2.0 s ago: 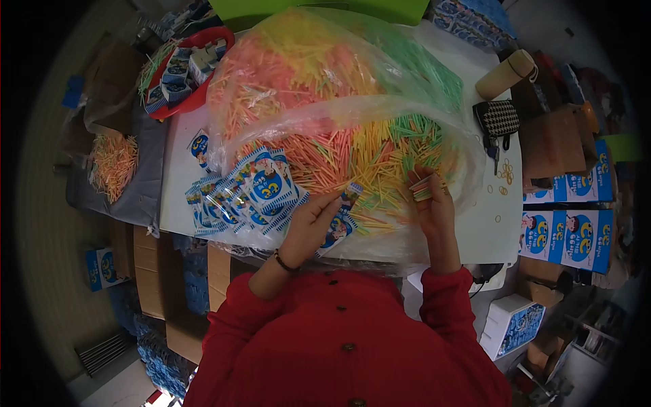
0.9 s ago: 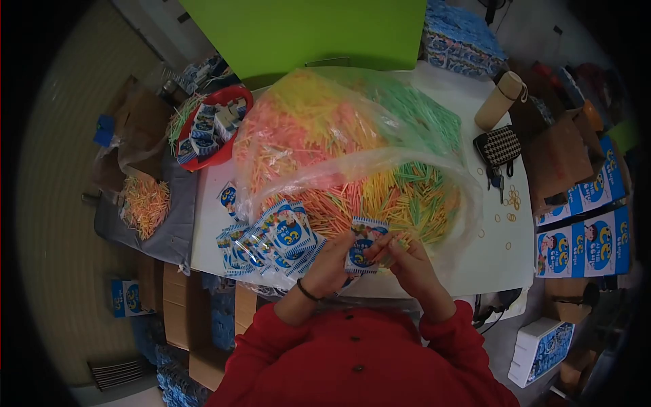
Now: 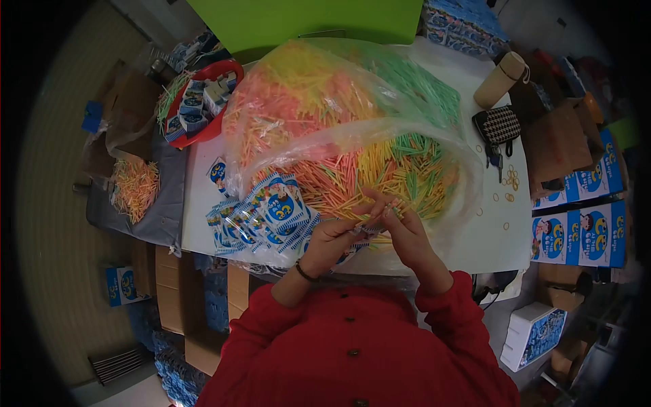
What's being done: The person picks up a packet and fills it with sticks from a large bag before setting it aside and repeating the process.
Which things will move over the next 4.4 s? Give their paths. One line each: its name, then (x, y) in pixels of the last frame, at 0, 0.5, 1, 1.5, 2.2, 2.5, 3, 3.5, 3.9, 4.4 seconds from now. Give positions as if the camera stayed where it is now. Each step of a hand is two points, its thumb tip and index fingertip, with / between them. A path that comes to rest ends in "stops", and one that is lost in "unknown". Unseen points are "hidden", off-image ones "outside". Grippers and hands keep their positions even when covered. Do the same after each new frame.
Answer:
blue and white candy packet: (357, 235) (370, 227) (375, 200) (295, 209) (263, 205) stops
blue and white candy packet: hidden hidden hidden (341, 239) (341, 239) (341, 239) (351, 240) (347, 237) (360, 233) (359, 228)
bunch of colored sticks: (384, 217) (387, 215) (386, 195) hidden hidden hidden hidden hidden hidden hidden
bunch of colored sticks: hidden hidden hidden hidden hidden hidden hidden (428, 186) (422, 188) (416, 201)
left hand: (358, 233)/(366, 224) (372, 227)/(381, 214) (377, 204)/(387, 186) (301, 203)/(283, 177) (328, 237)/(327, 230) (319, 233)/(327, 211) (343, 237)/(354, 232) (343, 234)/(352, 230) (351, 224)/(362, 223) (355, 233)/(362, 226)
right hand: (387, 210)/(374, 217) (376, 223)/(366, 215) (398, 204)/(400, 189) (410, 209)/(409, 198) (417, 203)/(418, 199) (410, 187)/(414, 169) (413, 194)/(412, 181) (411, 190)/(411, 179) (420, 186)/(417, 177) (431, 189)/(420, 192)

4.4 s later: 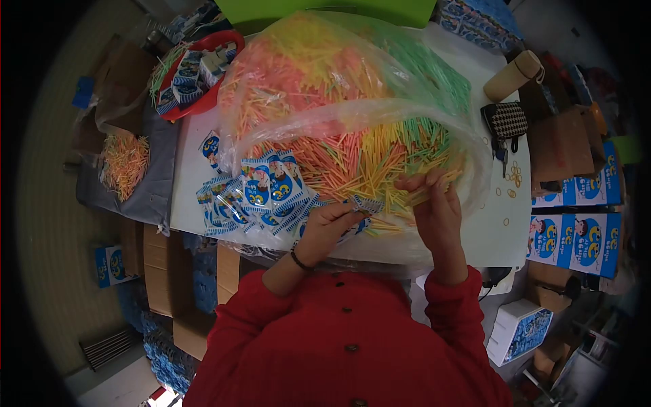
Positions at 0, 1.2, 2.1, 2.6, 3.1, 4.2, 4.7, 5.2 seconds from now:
blue and white candy packet: (360, 212) (316, 195) (258, 173) stops
blue and white candy packet: hidden (346, 221) (346, 221) (346, 221) (356, 220) (345, 211) (357, 217) (354, 209)
bunch of colored sticks: hidden hidden hidden (429, 155) (401, 171) (428, 170) (426, 173) (444, 173)
left hand: (357, 218)/(365, 211) (318, 196)/(306, 167) (339, 217)/(338, 204) (338, 213)/(344, 196) (354, 225)/(354, 221) (344, 205)/(353, 196) (352, 208)/(363, 208) (351, 210)/(356, 208)
right hand: (444, 177)/(431, 180) (389, 207)/(391, 194) (383, 185)/(374, 177) (425, 158)/(425, 155) (396, 187)/(398, 175) (420, 166)/(415, 162) (421, 175)/(417, 168) (440, 170)/(432, 165)

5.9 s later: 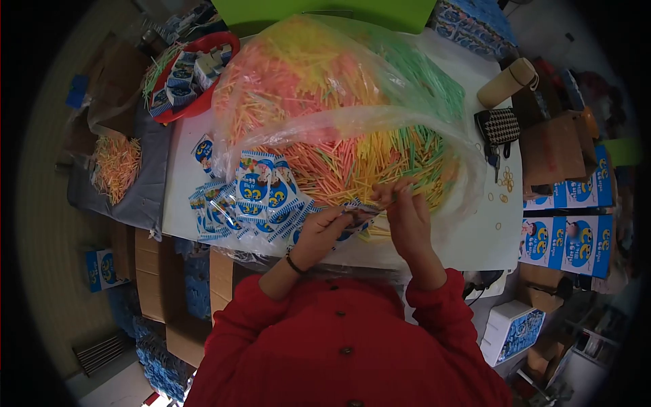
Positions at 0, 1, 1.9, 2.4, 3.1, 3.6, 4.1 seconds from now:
blue and white candy packet: (358, 216) (349, 221) (350, 218) (365, 210) (378, 190) (246, 165) (246, 173)
bunch of colored sticks: (389, 197) (412, 184) (376, 203) (380, 198) hidden hidden hidden
left hand: (353, 222)/(361, 214) (344, 210)/(359, 213) (353, 222)/(361, 211) (364, 216)/(373, 197) (372, 206)/(377, 175) (252, 164)/(230, 136) (331, 214)/(331, 203)
right hand: (404, 186)/(395, 191) (418, 172)/(410, 169) (367, 202)/(362, 204) (373, 207)/(365, 185) (399, 192)/(404, 186) (449, 191)/(447, 181) (390, 212)/(380, 181)

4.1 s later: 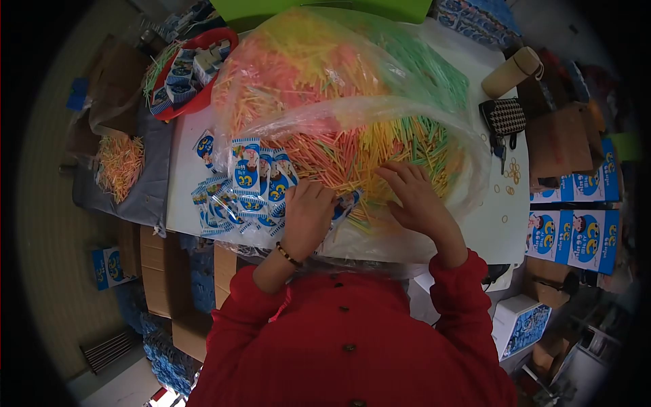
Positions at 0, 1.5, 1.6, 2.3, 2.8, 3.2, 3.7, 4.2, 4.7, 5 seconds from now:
blue and white candy packet: (344, 206) (340, 200) (340, 198) (359, 208) (357, 209) (365, 189) (256, 172) (237, 171) stops
bunch of mostly yellow sticks: hidden (423, 176) (430, 169) (398, 189) (377, 197) (388, 186) hidden hidden hidden hidden
left hand: (333, 207)/(332, 196) (335, 195)/(341, 184) (334, 193)/(342, 185) (353, 211)/(361, 204) (356, 214)/(366, 203) (362, 201)/(371, 178) (258, 168)/(250, 140) (336, 215)/(324, 193) (320, 193)/(326, 177) (317, 190)/(324, 173)
right hand: (393, 205)/(382, 172) (431, 162)/(425, 157) (427, 165)/(423, 158) (397, 187)/(388, 185) (371, 208)/(361, 196) (388, 194)/(388, 173) (434, 181)/(429, 177) (370, 212)/(367, 188) (399, 192)/(398, 181) (399, 149)/(403, 138)

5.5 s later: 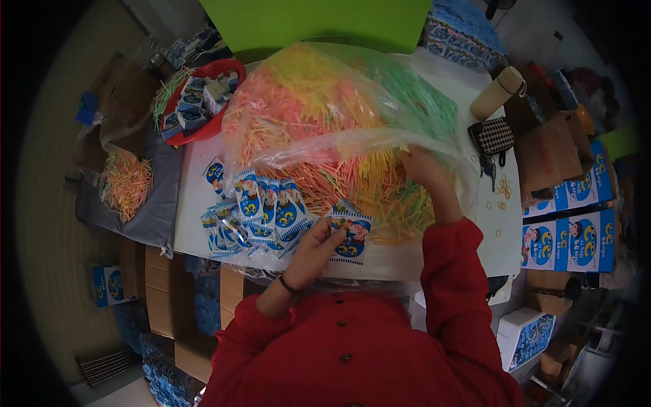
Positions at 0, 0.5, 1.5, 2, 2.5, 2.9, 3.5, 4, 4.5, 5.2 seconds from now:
blue and white candy packet: (349, 237) (395, 224) (369, 224) (365, 225) (367, 222) (378, 209) (250, 192) (250, 198) stops
blue and white candy packet: hidden hidden (336, 211) (336, 211) (336, 211) (336, 211) (336, 211) (336, 211) (345, 216) (352, 207)
bunch of yellow sticks: (405, 152) (399, 197) (420, 201) (388, 209) (382, 214) hidden hidden hidden hidden hidden
bunch of yellow and orange sticks: hidden hidden hidden hidden hidden hidden hidden hidden (412, 201) (420, 191)
left hand: (344, 233)/(351, 224) (384, 219)/(390, 194) (367, 231)/(371, 223) (364, 232)/(369, 222) (363, 225)/(370, 209) (369, 212)/(378, 191) (250, 179)/(239, 164) (346, 224)/(334, 211) (338, 210)/(340, 199) (346, 200)/(355, 197)
right hand: (402, 149)/(401, 145) (395, 212)/(398, 191) (424, 191)/(414, 190) (382, 209)/(376, 210) (371, 223)/(366, 203) (396, 204)/(399, 194) (437, 194)/(426, 191) (383, 214)/(395, 191) (399, 204)/(399, 196) (423, 178)/(415, 175)

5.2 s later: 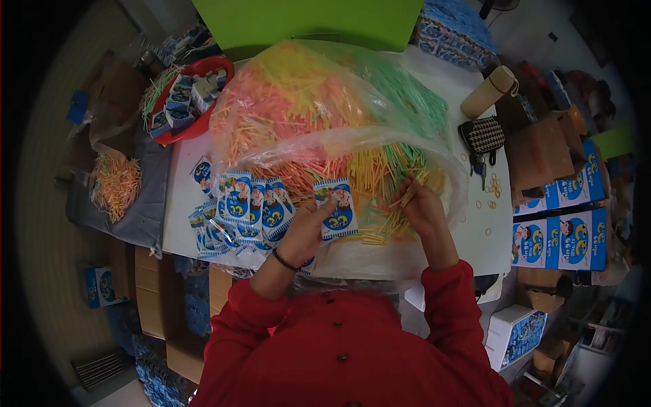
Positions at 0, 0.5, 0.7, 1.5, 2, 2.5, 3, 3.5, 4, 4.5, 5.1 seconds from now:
blue and white candy packet: (336, 209) (338, 222) (345, 218) (342, 215) (349, 204) (346, 211) (341, 213) (342, 216) (343, 215) (341, 214) (345, 219)
bunch of yellow and orange sticks: (409, 190) (406, 197) (408, 196) (376, 205) hidden hidden hidden hidden hidden hidden hidden
small bunch of green and yellow sticks: hidden hidden hidden hidden hidden hidden (405, 192) (386, 203) (381, 201) (393, 192) (375, 212)
left hand: (333, 199)/(342, 196) (339, 218)/(347, 212) (348, 225)/(356, 218) (354, 224)/(362, 214) (353, 209)/(361, 191) (351, 217)/(350, 205) (355, 220)/(354, 211) (361, 225)/(354, 218) (362, 225)/(357, 215) (355, 225)/(355, 215) (357, 230)/(362, 216)
right hand: (411, 177)/(404, 174) (391, 203)/(389, 196) (417, 187)/(410, 183) (373, 207)/(365, 206) (410, 200)/(408, 182) (391, 209)/(381, 198) (399, 193)/(392, 189) (389, 198)/(383, 195) (387, 193)/(382, 191) (393, 196)/(390, 191) (370, 217)/(366, 216)

